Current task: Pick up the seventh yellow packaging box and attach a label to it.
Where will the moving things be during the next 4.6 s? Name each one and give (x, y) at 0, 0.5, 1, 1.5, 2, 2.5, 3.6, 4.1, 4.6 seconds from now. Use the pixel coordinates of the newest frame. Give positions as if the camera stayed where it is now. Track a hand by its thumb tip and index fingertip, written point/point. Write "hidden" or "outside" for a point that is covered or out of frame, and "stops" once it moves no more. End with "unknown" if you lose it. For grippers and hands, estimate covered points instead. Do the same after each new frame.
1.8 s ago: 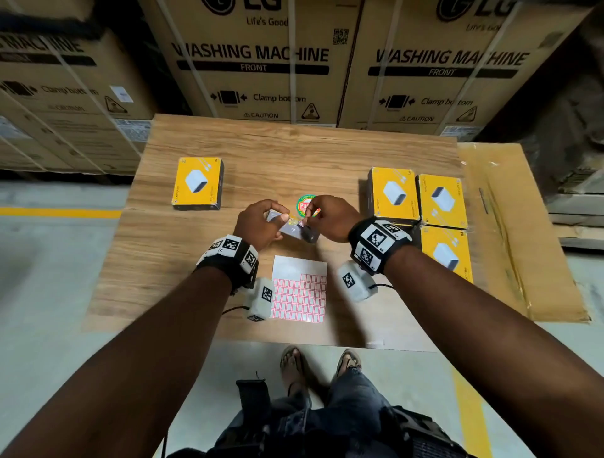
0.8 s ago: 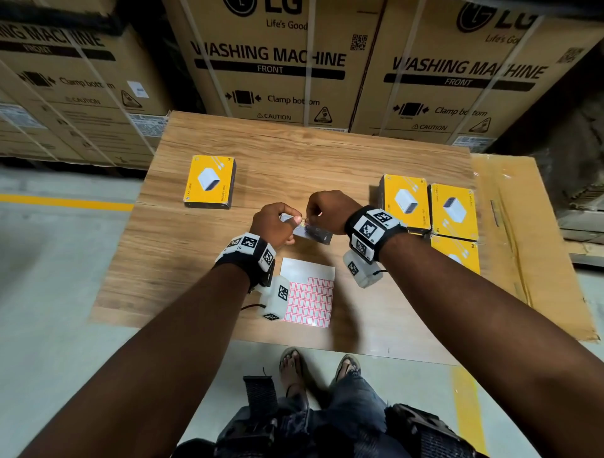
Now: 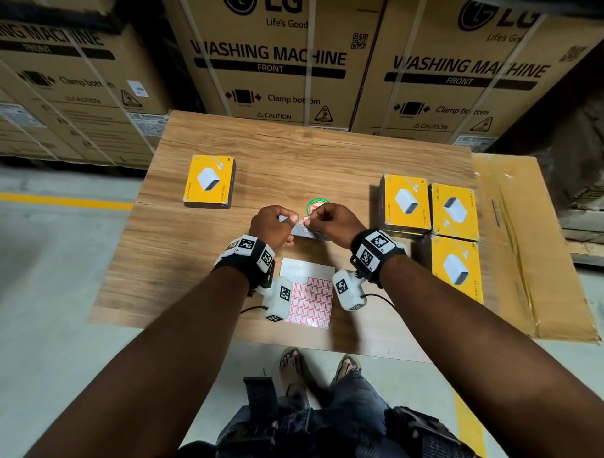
yellow packaging box: (302, 229) (306, 228) (305, 234) (309, 218) (311, 202) (311, 194) (313, 187) (309, 196) (308, 204)
left hand: (295, 213)/(296, 216) (307, 216)/(297, 216) (294, 207)/(300, 222) (289, 212)/(301, 209) (294, 207)/(301, 201) (300, 200)/(303, 200) (306, 202)/(299, 184) (302, 206)/(295, 190) (290, 213)/(295, 198)
right hand: (304, 222)/(310, 223) (310, 225)/(313, 221) (307, 230)/(307, 224) (303, 220)/(319, 219) (320, 213)/(318, 214) (326, 204)/(322, 206) (315, 191)/(333, 193) (312, 218)/(319, 193) (307, 216)/(314, 213)

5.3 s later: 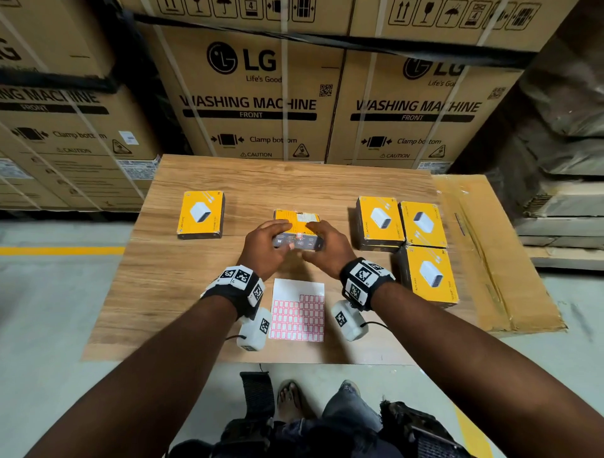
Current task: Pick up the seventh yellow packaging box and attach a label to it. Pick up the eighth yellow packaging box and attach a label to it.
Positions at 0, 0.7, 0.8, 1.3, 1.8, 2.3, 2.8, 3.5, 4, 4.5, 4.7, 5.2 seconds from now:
yellow packaging box: (297, 229) (331, 254) (339, 258) (374, 271) (379, 270) (380, 267) stops
yellow packaging box: (201, 213) (201, 213) (201, 213) (201, 213) (201, 213) (201, 213) (201, 213) (200, 211) (202, 212) (270, 235) (298, 250) (304, 243)
left hand: (290, 246)/(290, 225) (322, 253)/(315, 245) (330, 258)/(322, 243) (362, 269)/(350, 258) (360, 273)/(353, 265) (363, 279)/(355, 267) (296, 260)/(292, 242) (197, 247)/(181, 221) (196, 236)/(186, 214) (263, 237)/(248, 218) (293, 259)/(268, 228) (284, 253)/(269, 240)
right hand: (299, 255)/(308, 227) (349, 239)/(350, 235) (358, 240)/(362, 240) (373, 299)/(390, 263) (392, 295)/(385, 281) (395, 291)/(384, 281) (336, 258)/(337, 245) (216, 242)/(223, 214) (221, 222)/(219, 201) (273, 228)/(286, 217) (301, 225)/(313, 226) (304, 260)/(320, 231)

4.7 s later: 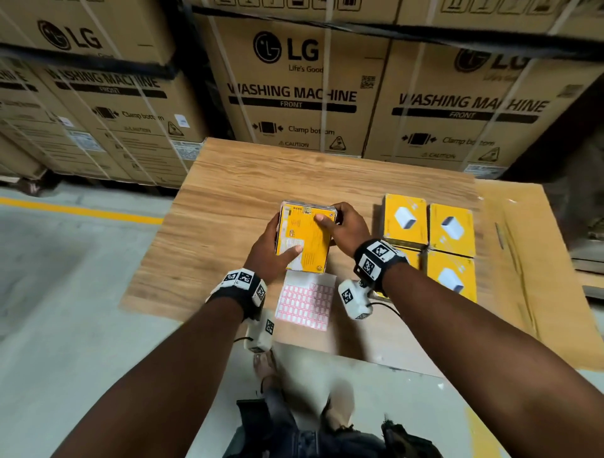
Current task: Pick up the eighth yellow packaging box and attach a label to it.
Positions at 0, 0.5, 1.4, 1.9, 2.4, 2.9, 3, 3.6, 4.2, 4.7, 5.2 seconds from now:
yellow packaging box: (306, 237) (313, 232) (301, 225) stops
white sheet of red labels: (307, 299) (307, 299) (307, 299) (307, 299) (311, 308) (304, 277) (304, 273) (298, 273) (300, 271) (302, 272) (304, 278)
left hand: (302, 245)/(283, 213) (295, 239)/(284, 225) (288, 249)/(285, 234) (294, 273)/(278, 265) (305, 281)/(293, 289) (303, 262)/(297, 255) (299, 258)/(296, 253) (298, 262)/(296, 257) (301, 266)/(298, 254) (302, 266)/(300, 255) (303, 270)/(303, 256)
right hand: (314, 214)/(328, 217) (313, 248)/(335, 223) (308, 247)/(328, 231) (321, 272)/(336, 262) (328, 288)/(329, 284) (319, 255)/(318, 254) (309, 262)/(310, 254) (306, 269)/(307, 260) (310, 271)/(311, 262) (315, 265)/(314, 263) (316, 260)/(316, 261)

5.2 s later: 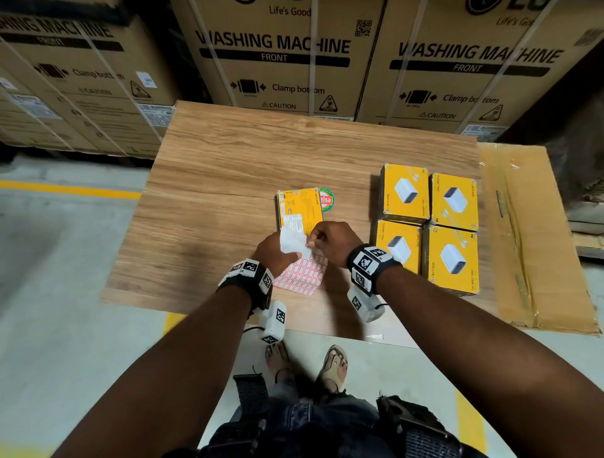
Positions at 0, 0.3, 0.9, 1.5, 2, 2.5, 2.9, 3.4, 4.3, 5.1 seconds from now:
yellow packaging box: (300, 210) (300, 210) (299, 206) (297, 209) (309, 216) (311, 218) (310, 218) (308, 218) (303, 214) (301, 213)
white sheet of red labels: (300, 263) (301, 275) stops
left hand: (299, 254)/(297, 238) (283, 262)/(277, 268) (296, 239)/(281, 221) (286, 207)/(291, 200) (297, 208)/(299, 201) (298, 211)/(298, 203) (302, 212)/(299, 205) (299, 210)/(296, 204) (296, 208)/(296, 204) (293, 208)/(298, 204)
right hand: (312, 242)/(312, 244) (321, 245)/(320, 248) (313, 234)/(316, 229) (306, 205)/(309, 204) (311, 204)/(309, 208) (312, 208)/(313, 216) (312, 207)/(310, 214) (306, 214)/(310, 209) stops

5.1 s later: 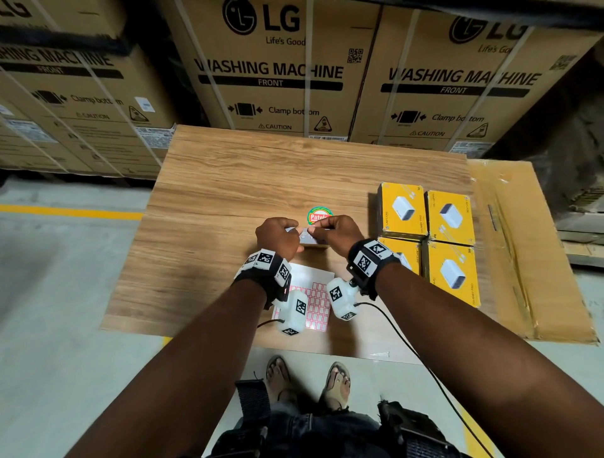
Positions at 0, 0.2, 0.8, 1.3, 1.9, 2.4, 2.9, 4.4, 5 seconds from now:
yellow packaging box: (308, 237) (306, 237) (302, 236) (300, 219) (301, 222) (311, 216) (314, 207) (312, 217) (318, 246)
left hand: (296, 230)/(300, 225) (295, 229)/(300, 224) (296, 221)/(295, 227) (297, 211)/(283, 209) (298, 229)/(287, 208) (292, 216)/(297, 199) (290, 212)/(303, 192) (288, 208)/(270, 189) (289, 221)/(285, 204)
right hand: (309, 231)/(311, 232) (304, 232)/(314, 229) (301, 227)/(313, 223) (306, 218)/(310, 209) (305, 235)/(308, 219) (299, 219)/(332, 200) (303, 221)/(332, 199) (324, 218)/(332, 194) (322, 214)/(326, 205)

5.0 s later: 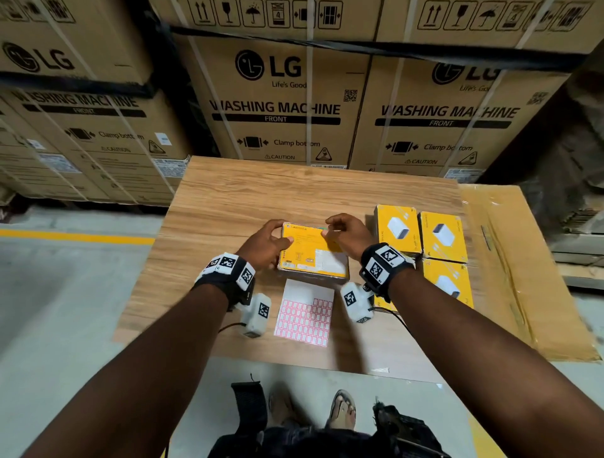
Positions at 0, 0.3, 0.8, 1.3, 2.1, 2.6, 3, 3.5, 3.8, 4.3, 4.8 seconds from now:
yellow packaging box: (313, 251) (301, 243) (305, 235) stops
white sheet of red labels: (305, 313) (305, 313) (305, 313) (305, 313) (309, 322) (308, 300) (300, 279) (297, 274) (297, 277) (297, 283) (297, 287)
left hand: (291, 237)/(287, 223) (287, 241)/(269, 237) (293, 248)/(284, 249) (289, 267)/(288, 269) (303, 302)/(292, 291) (308, 289)/(299, 279) (303, 269)/(299, 266) (293, 258)/(292, 256) (294, 262)/(291, 262) (299, 272)/(295, 267) (297, 273)/(290, 266)
right hand: (320, 231)/(325, 224) (310, 249)/(329, 230) (311, 262)/(323, 244) (327, 269)/(321, 253) (331, 312)/(327, 296) (323, 291)/(326, 281) (309, 267)/(319, 255) (304, 267)/(304, 253) (304, 273)/(304, 263) (308, 273)/(307, 266) (311, 279)/(308, 274)

